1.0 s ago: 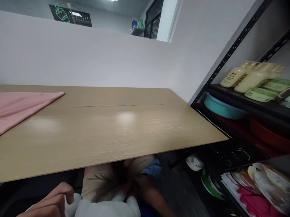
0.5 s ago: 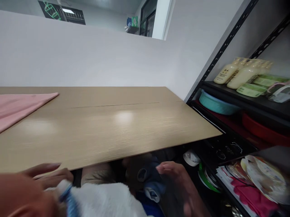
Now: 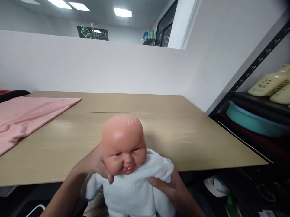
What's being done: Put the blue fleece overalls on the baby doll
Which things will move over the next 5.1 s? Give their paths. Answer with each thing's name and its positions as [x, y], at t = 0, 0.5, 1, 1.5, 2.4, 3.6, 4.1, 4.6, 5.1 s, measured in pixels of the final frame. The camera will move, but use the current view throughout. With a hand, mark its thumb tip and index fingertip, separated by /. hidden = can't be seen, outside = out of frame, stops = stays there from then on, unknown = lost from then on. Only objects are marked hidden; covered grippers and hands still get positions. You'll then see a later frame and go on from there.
baby doll in white clothes: [132, 202] [131, 156] [132, 133] [133, 125] [133, 124] [132, 122] stops
blue fleece overalls: [165, 194] [165, 194] [165, 194] [165, 194] [165, 194] [165, 194] [165, 194] [150, 195] [140, 178]
left hand: [118, 181]/[126, 162] [125, 122]/[132, 117] [129, 109]/[128, 105] [131, 104]/[130, 100] [132, 104]/[132, 102] [147, 149]/[150, 154] [148, 188]/[155, 187] [141, 211]/[152, 191] [118, 172]/[128, 155]
right hand: [148, 178]/[149, 156] [145, 133]/[145, 132] [148, 122]/[146, 122] [149, 121]/[152, 118] [149, 121]/[152, 119] unknown

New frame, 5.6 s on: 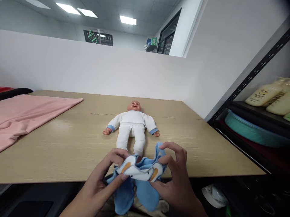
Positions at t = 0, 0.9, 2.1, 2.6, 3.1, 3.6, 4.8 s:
blue fleece overalls: [138, 178] [142, 187] hidden [124, 165] [125, 170] [126, 176] [125, 172]
left hand: [124, 172]/[125, 172] [125, 190]/[131, 181] unknown
right hand: [154, 170]/[160, 168] [150, 169]/[147, 163] unknown

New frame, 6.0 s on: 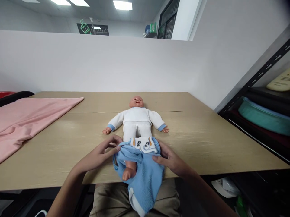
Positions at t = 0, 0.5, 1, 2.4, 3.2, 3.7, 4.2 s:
blue fleece overalls: [142, 165] [146, 166] [142, 166] [153, 168] [147, 153] [146, 150] [146, 144]
left hand: [121, 146]/[125, 143] [141, 150]/[145, 145] [147, 151]/[151, 148] [153, 161]/[153, 150] [147, 152]/[151, 142] [147, 148]/[148, 146] [149, 148]/[141, 142]
right hand: [151, 155]/[145, 141] [153, 163]/[148, 154] unknown

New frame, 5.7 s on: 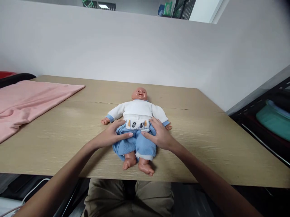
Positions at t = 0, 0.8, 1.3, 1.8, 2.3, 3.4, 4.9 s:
baby doll in white clothes: [137, 117] [137, 117] [137, 117] [137, 117] [139, 117] [144, 120] [143, 120]
blue fleece overalls: [136, 140] [138, 144] [139, 140] [138, 131] [139, 124] [143, 129] [145, 130]
left hand: [133, 132]/[130, 128] [126, 148]/[127, 142] [122, 130]/[124, 130] [127, 118]/[127, 122] [132, 107]/[131, 113] [130, 112]/[131, 115] [130, 112]/[128, 117]
right hand: [142, 131]/[145, 127] [155, 145]/[149, 138] [160, 126]/[153, 125] [149, 113]/[148, 115] [148, 107]/[148, 107] [159, 113]/[157, 117] [122, 99]/[121, 100]

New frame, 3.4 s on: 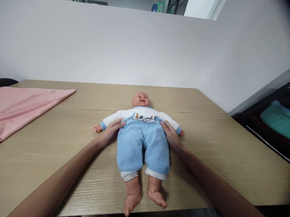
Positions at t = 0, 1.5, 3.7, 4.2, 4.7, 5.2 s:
blue fleece overalls: [143, 141] [145, 144] [147, 145] [139, 141] [139, 141] [139, 136]
left hand: [126, 122]/[128, 124] [126, 123]/[125, 128] [125, 127]/[128, 125] [120, 119]/[120, 123] [119, 113]/[120, 116] [116, 110]/[118, 112]
right hand: [160, 122]/[158, 124] [116, 107]/[116, 107] [167, 122]/[158, 123] [158, 118]/[156, 118] [147, 108]/[146, 107] [117, 112]/[109, 114]

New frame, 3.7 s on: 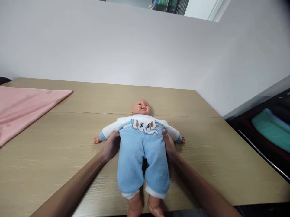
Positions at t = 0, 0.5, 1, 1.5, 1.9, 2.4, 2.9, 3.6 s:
baby doll in white clothes: [143, 139] [136, 136] [136, 134] [136, 134] [136, 131] [135, 132] [136, 132] [135, 130]
blue fleece overalls: [143, 152] [136, 148] [136, 148] [136, 143] stops
left hand: [123, 134]/[125, 131] [118, 126]/[118, 129] [117, 120]/[117, 122] [113, 117]/[115, 118] [113, 118]/[116, 118] [112, 122]/[114, 120] [109, 117]/[110, 120] [116, 113]/[115, 114]
right hand: [163, 129]/[155, 128] [155, 126]/[153, 124] [144, 117]/[143, 115] [115, 117]/[107, 118] [113, 120]/[112, 120] [121, 112]/[114, 113] [119, 113]/[115, 116] [127, 113]/[129, 113]

